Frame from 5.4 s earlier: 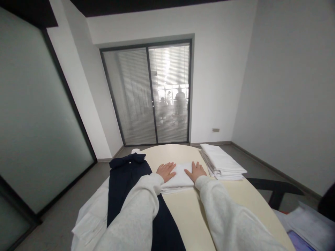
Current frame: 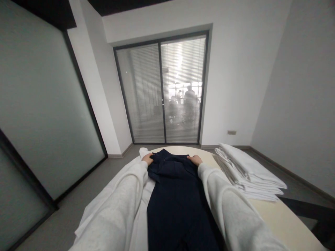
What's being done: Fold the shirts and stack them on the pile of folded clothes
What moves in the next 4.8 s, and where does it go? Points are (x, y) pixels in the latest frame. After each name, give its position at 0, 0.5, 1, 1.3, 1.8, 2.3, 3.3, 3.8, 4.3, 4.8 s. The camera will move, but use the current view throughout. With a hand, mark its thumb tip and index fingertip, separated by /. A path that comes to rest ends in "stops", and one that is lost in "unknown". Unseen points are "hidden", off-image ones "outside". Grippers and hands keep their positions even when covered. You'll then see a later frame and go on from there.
navy blue shirt: (178, 200) (181, 196) (181, 197) (182, 203) (184, 212) (179, 214) (177, 209) (172, 206) (175, 204) (178, 201)
right hand: (188, 157)/(191, 161) (207, 157)/(208, 158) (186, 177)/(190, 170) (186, 192)/(187, 178) (193, 194)/(189, 188) (197, 189)/(199, 197) (199, 193)/(200, 186) (171, 190)/(171, 178) unknown

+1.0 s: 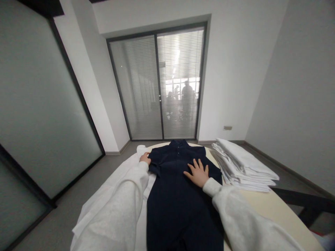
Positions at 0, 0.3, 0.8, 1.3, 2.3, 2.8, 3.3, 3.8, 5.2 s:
navy blue shirt: (179, 192) (180, 198) (182, 206) (177, 208) (175, 204) (170, 201) (173, 198) (176, 196) (177, 191)
left hand: (150, 160)/(149, 154) (148, 161)/(146, 156) (167, 195)/(171, 188) (138, 197)/(132, 201) (150, 167)/(146, 165) (145, 161)/(144, 156) unknown
right hand: (184, 172)/(188, 165) (183, 186)/(184, 173) (191, 189)/(186, 183) (194, 184)/(196, 191) (196, 187)/(197, 180) (169, 185)/(169, 173) unknown

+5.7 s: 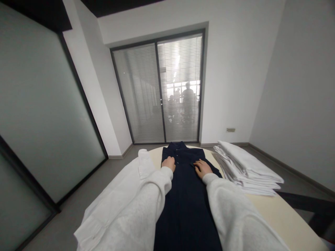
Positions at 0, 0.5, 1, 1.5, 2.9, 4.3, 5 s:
navy blue shirt: (184, 195) (175, 200) (175, 202) (177, 203) (178, 197) (178, 202) (183, 209)
left hand: (175, 166)/(174, 162) (160, 178)/(155, 177) (156, 197)/(149, 194) (160, 191)/(163, 195) (169, 170)/(168, 163) (171, 199)/(166, 193) (175, 226)/(176, 236)
right hand: (196, 167)/(194, 164) (182, 169)/(180, 163) (176, 169)/(170, 167) (181, 168)/(173, 166) (176, 161)/(177, 164) (168, 173)/(168, 164) (171, 176)/(171, 166)

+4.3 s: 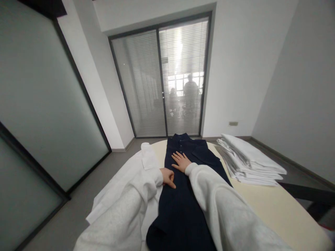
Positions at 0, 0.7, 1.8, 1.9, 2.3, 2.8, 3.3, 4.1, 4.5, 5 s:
navy blue shirt: (182, 191) (188, 197) (189, 189) (189, 189) (186, 189) (189, 187) (193, 179) (190, 183) stops
left hand: (176, 188)/(171, 183) (182, 212)/(182, 220) (178, 183)/(175, 183) (178, 183)/(175, 183) (179, 183)/(175, 183) (188, 160)/(186, 161) (191, 155)/(193, 154) (182, 154)/(184, 152) stops
right hand: (172, 165)/(171, 156) (175, 167)/(174, 158) (203, 156)/(202, 152) (201, 157)/(200, 152) (190, 162)/(191, 156) (201, 171)/(200, 167) (208, 177)/(207, 175) (193, 179)/(187, 167) (192, 185)/(187, 177) (205, 196)/(192, 199)

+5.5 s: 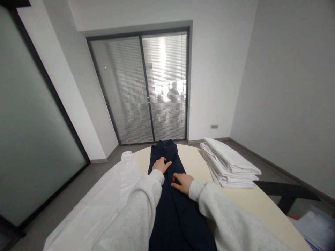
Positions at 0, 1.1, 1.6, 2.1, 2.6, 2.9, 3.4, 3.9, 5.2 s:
navy blue shirt: (174, 196) (175, 195) (176, 192) (172, 192) (171, 192) (171, 193) (171, 197) (171, 207) (168, 213)
left hand: (169, 163)/(166, 161) (178, 174)/(178, 173) (176, 179)/(182, 174) (169, 160)/(169, 160) (167, 165)/(164, 159) (166, 168)/(161, 162) (168, 170)/(165, 161) (165, 195)/(163, 177) (165, 239)/outside
right hand: (172, 184)/(174, 181) (183, 165)/(183, 165) (181, 160)/(179, 155) (174, 169)/(173, 165) (169, 174)/(170, 163) (169, 175)/(167, 165) (168, 177)/(167, 165) (172, 195)/(179, 184) (168, 230)/(169, 227)

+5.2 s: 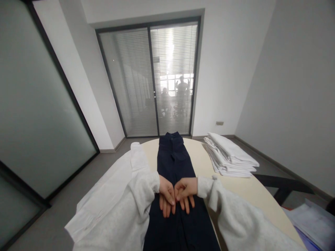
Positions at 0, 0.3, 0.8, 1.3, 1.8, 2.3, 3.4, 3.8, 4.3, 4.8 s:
navy blue shirt: (175, 188) (176, 190) (175, 188) (175, 186) (176, 179) (174, 178) (176, 175) (177, 189) (178, 195) (178, 193)
left hand: (174, 204)/(173, 214) (168, 166)/(167, 169) (163, 167)/(163, 163) (163, 162)/(160, 160) (164, 151)/(161, 150) unknown
right hand: (176, 198)/(176, 199) (172, 179)/(177, 177) (171, 193)/(173, 191) (178, 160)/(178, 159) (179, 170)/(174, 165) (182, 153)/(185, 151) (188, 145)/(189, 140) (192, 163)/(190, 169) (194, 181)/(187, 175) (187, 162)/(191, 165)

